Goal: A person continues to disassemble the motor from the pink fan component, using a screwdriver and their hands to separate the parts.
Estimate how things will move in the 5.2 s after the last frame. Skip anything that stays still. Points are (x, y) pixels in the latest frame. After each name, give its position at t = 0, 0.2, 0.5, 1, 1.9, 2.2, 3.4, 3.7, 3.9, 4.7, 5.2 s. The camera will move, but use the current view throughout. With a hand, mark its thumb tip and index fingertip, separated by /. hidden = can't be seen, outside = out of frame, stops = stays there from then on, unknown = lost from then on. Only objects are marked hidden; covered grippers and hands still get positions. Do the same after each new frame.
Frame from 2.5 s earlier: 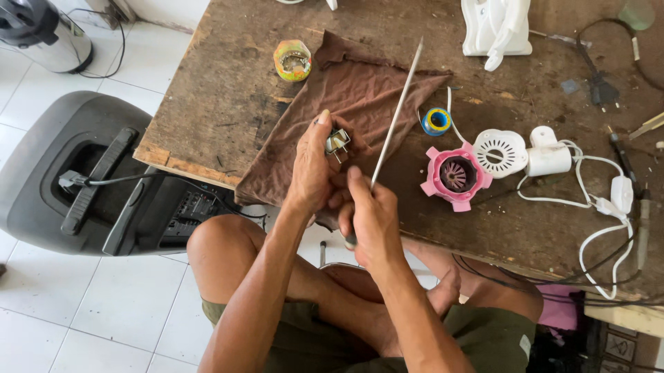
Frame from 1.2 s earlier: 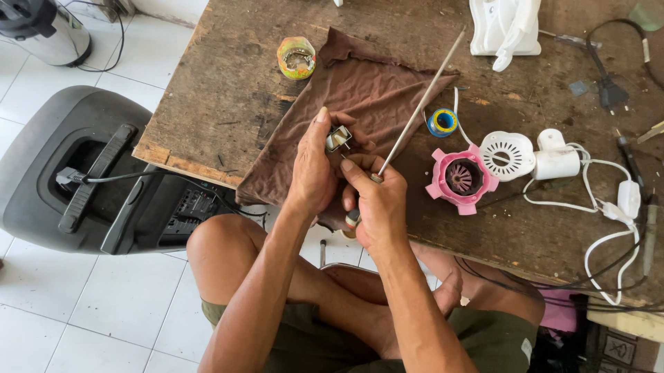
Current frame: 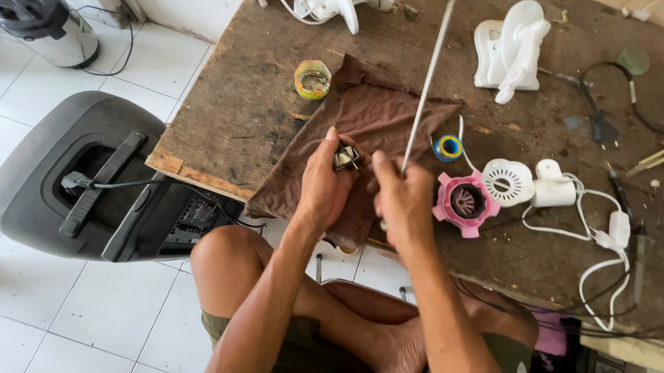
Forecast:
long screwdriver with black and grey handle: (418, 114) (392, 123) (403, 116) (412, 179) (386, 253) (387, 251) (386, 259) (380, 263) (385, 254) (385, 255) (380, 265)
right hand: (376, 152)/(367, 168) (359, 167)/(349, 177) (353, 168)/(346, 178) (399, 239)/(406, 212) (403, 313)/(406, 294) (407, 313)/(409, 293) (414, 319)/(404, 295) (403, 310)/(383, 323) (399, 311)/(394, 314) (401, 315)/(402, 312) (407, 314)/(384, 328)

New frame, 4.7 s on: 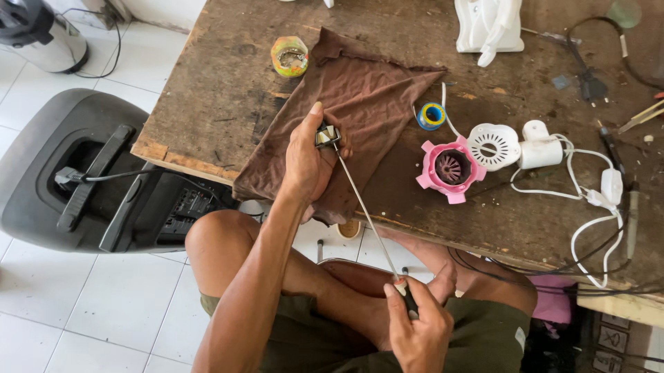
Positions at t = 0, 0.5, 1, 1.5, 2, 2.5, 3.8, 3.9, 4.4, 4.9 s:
right hand: (392, 287)/(394, 284) (399, 287)/(377, 301) (399, 281)/(390, 279) (405, 273)/(424, 278) (393, 276)/(404, 281) (418, 286)/(412, 265) (394, 287)/(400, 283) (394, 286)/(406, 275) (401, 284)/(378, 304) (400, 282)/(403, 277)

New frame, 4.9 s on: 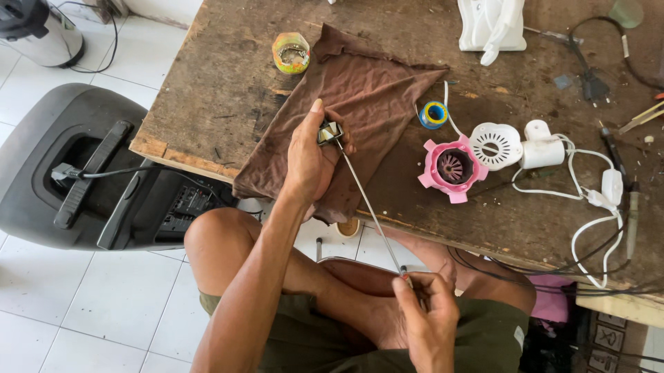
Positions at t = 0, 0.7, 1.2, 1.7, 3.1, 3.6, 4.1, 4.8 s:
long screwdriver with black and grey handle: (381, 228) (382, 225) (391, 223) (387, 222) (377, 91) (327, 103) (322, 98) (354, 88)
right hand: (401, 282)/(404, 277) (401, 279)/(409, 268) (404, 268)/(436, 270) (415, 278)/(414, 252) (342, 144)/(337, 152) (345, 146)/(347, 153) (346, 147)/(353, 155) (344, 144)/(346, 150)

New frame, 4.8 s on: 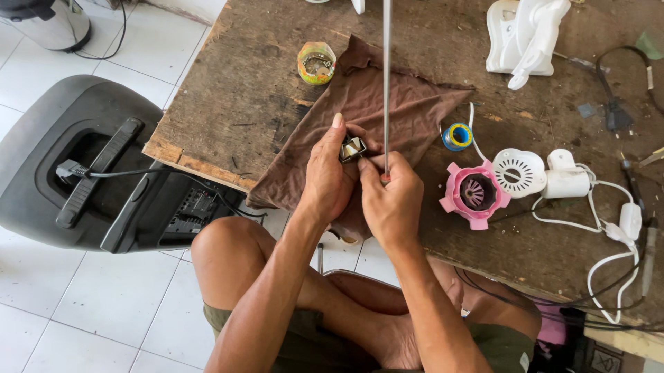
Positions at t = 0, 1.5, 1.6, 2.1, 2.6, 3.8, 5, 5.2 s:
long screwdriver with black and grey handle: (386, 108) (648, 197) (624, 189) (605, 196) stops
small metal fan motor: (352, 149) (356, 144) (356, 144) (353, 140) (355, 147) (390, 151) (391, 154) (396, 154)
left hand: (338, 119)/(363, 132) (342, 123)/(361, 128) (342, 122)/(361, 129) (340, 113)/(360, 115) (345, 121)/(365, 125) (402, 169)/(396, 122) (406, 175)/(400, 132) (405, 174)/(404, 131)
right hand: (366, 160)/(367, 166) (621, 233)/(646, 217) (615, 226)/(644, 209) (340, 164)/(376, 133) (340, 153)/(369, 136) (397, 142)/(401, 126) (408, 147)/(406, 139) (412, 144)/(411, 135)

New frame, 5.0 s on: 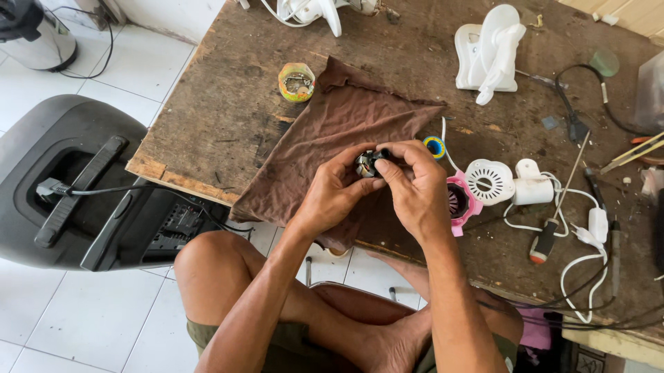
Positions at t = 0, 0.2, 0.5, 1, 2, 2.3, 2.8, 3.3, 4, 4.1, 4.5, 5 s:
small metal fan motor: (367, 164) (372, 164) (374, 162) (377, 157) (387, 164) (378, 164) (378, 163) (377, 165) (373, 156) (373, 155) (371, 159) (367, 155)
black plastic motor end cap: (382, 155) (386, 152) (387, 150) (396, 144) (396, 164) (395, 162) (393, 157) (393, 157) (386, 144) (386, 145) (380, 145) (372, 138)
left hand: (382, 183)/(376, 143) (381, 182)/(379, 142) (383, 182)/(375, 144) (380, 177)/(375, 142) (381, 179)/(369, 137) (384, 176)/(374, 142) (379, 178)/(375, 148) (381, 181)/(375, 152) (369, 163)/(368, 147) (367, 158)/(370, 147) (362, 156)/(369, 152) (354, 141)/(368, 161)
right hand: (382, 156)/(381, 149) (386, 153)/(385, 145) (386, 152)/(387, 144) (401, 144)/(402, 134) (414, 155)/(406, 153) (402, 158)/(405, 149) (396, 161)/(405, 147) (397, 157)/(404, 145) (391, 154)/(397, 137) (391, 158)/(396, 139) (385, 163)/(392, 139) (386, 156)/(387, 147)

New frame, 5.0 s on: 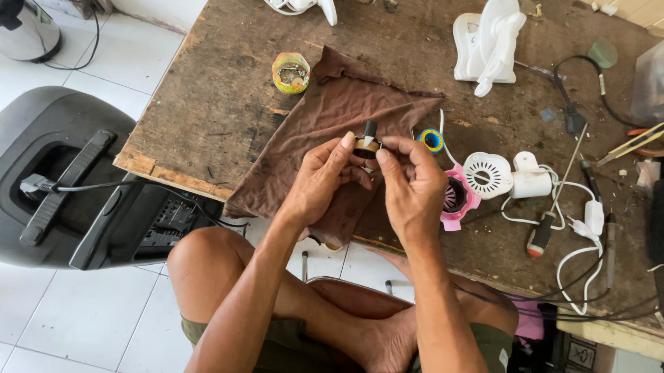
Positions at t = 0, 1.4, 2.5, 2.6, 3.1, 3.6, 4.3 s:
small metal fan motor: (365, 150) (374, 157) (355, 177) (356, 176) (362, 170) stops
black plastic motor end cap: (369, 133) (376, 138) (344, 137) (335, 128) (349, 136) (356, 133) (356, 133)
left hand: (352, 136)/(365, 157) (367, 157)/(375, 156) (352, 145)/(357, 142) (345, 134)/(347, 130) (354, 148)/(347, 119) (353, 170)/(357, 158) (359, 179)/(351, 153)
right hand: (385, 151)/(385, 142) (375, 158)/(381, 161) (365, 181)/(364, 186) (368, 181)/(367, 187) (370, 179)/(369, 188) (370, 178)/(371, 189) (356, 178)/(374, 156)

